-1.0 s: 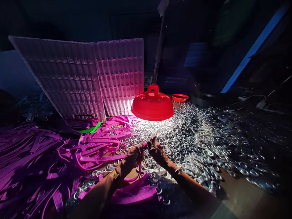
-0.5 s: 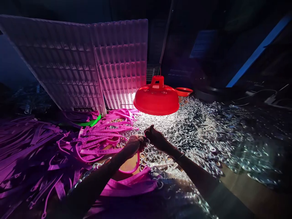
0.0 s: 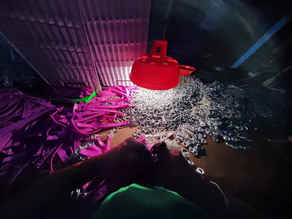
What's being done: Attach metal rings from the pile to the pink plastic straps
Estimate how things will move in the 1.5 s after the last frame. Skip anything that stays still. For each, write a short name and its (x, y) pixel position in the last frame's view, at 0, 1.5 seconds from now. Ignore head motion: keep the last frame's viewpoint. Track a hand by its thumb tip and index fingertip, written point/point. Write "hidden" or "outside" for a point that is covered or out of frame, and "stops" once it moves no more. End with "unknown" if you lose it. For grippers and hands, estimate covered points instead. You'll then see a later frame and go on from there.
pink plastic strap: (143, 142) (113, 154)
left hand: (148, 150)/(150, 160) (150, 166)/(148, 173)

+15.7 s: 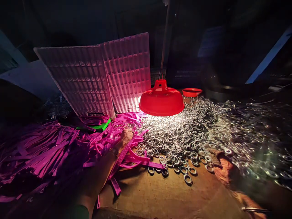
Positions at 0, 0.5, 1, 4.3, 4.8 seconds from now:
pink plastic strap: (120, 159) (133, 182) (130, 158) (144, 159) (147, 165)
metal ring: hidden hidden (157, 127) (153, 159) (154, 165)
left hand: (132, 131)/(134, 134) (149, 155)/(149, 156) (138, 140)/(137, 144) (144, 161)/(147, 165) (150, 168)/(146, 172)

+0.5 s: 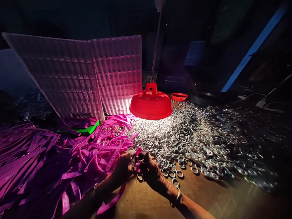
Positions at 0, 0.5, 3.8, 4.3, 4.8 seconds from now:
pink plastic strap: (120, 195) (118, 165) (134, 166) (137, 172) (135, 168)
metal ring: hidden (147, 131) (142, 166) (143, 172) (142, 169)
left hand: (138, 161)/(139, 162) (127, 146)/(126, 149) (133, 169)/(136, 173) (139, 176)/(134, 181) (143, 173)/(139, 180)
right hand: (141, 163)/(136, 155) (146, 133)/(144, 131) (142, 163)/(142, 164) (144, 175)/(137, 166) (141, 168)/(136, 167)

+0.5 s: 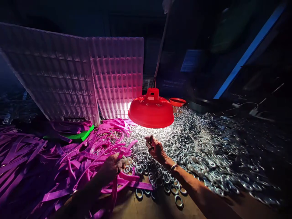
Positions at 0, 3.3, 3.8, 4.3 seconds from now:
pink plastic strap: (115, 186) (133, 186) (137, 194) (134, 188)
metal ring: (148, 141) (144, 185) (144, 192) (143, 190)
left hand: (126, 159)/(125, 163) (132, 190)/(135, 194) (140, 200)/(134, 206) (145, 196)/(140, 204)
right hand: (147, 143)/(144, 140) (144, 182)/(143, 183) (146, 196)/(136, 184) (142, 189)/(135, 186)

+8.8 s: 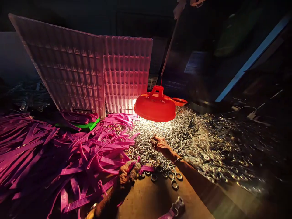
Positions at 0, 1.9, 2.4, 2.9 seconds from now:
pink plastic strap: (106, 187) (142, 170) (130, 207) (126, 207)
metal ring: (153, 142) (150, 171) (148, 174) (144, 175)
left hand: (141, 166)/(139, 169) (137, 172)/(139, 176) (140, 176)/(139, 181) (144, 174)/(141, 181)
right hand: (151, 141)/(152, 143) (151, 170)/(151, 169) (148, 172)/(143, 172) (145, 176)/(142, 175)

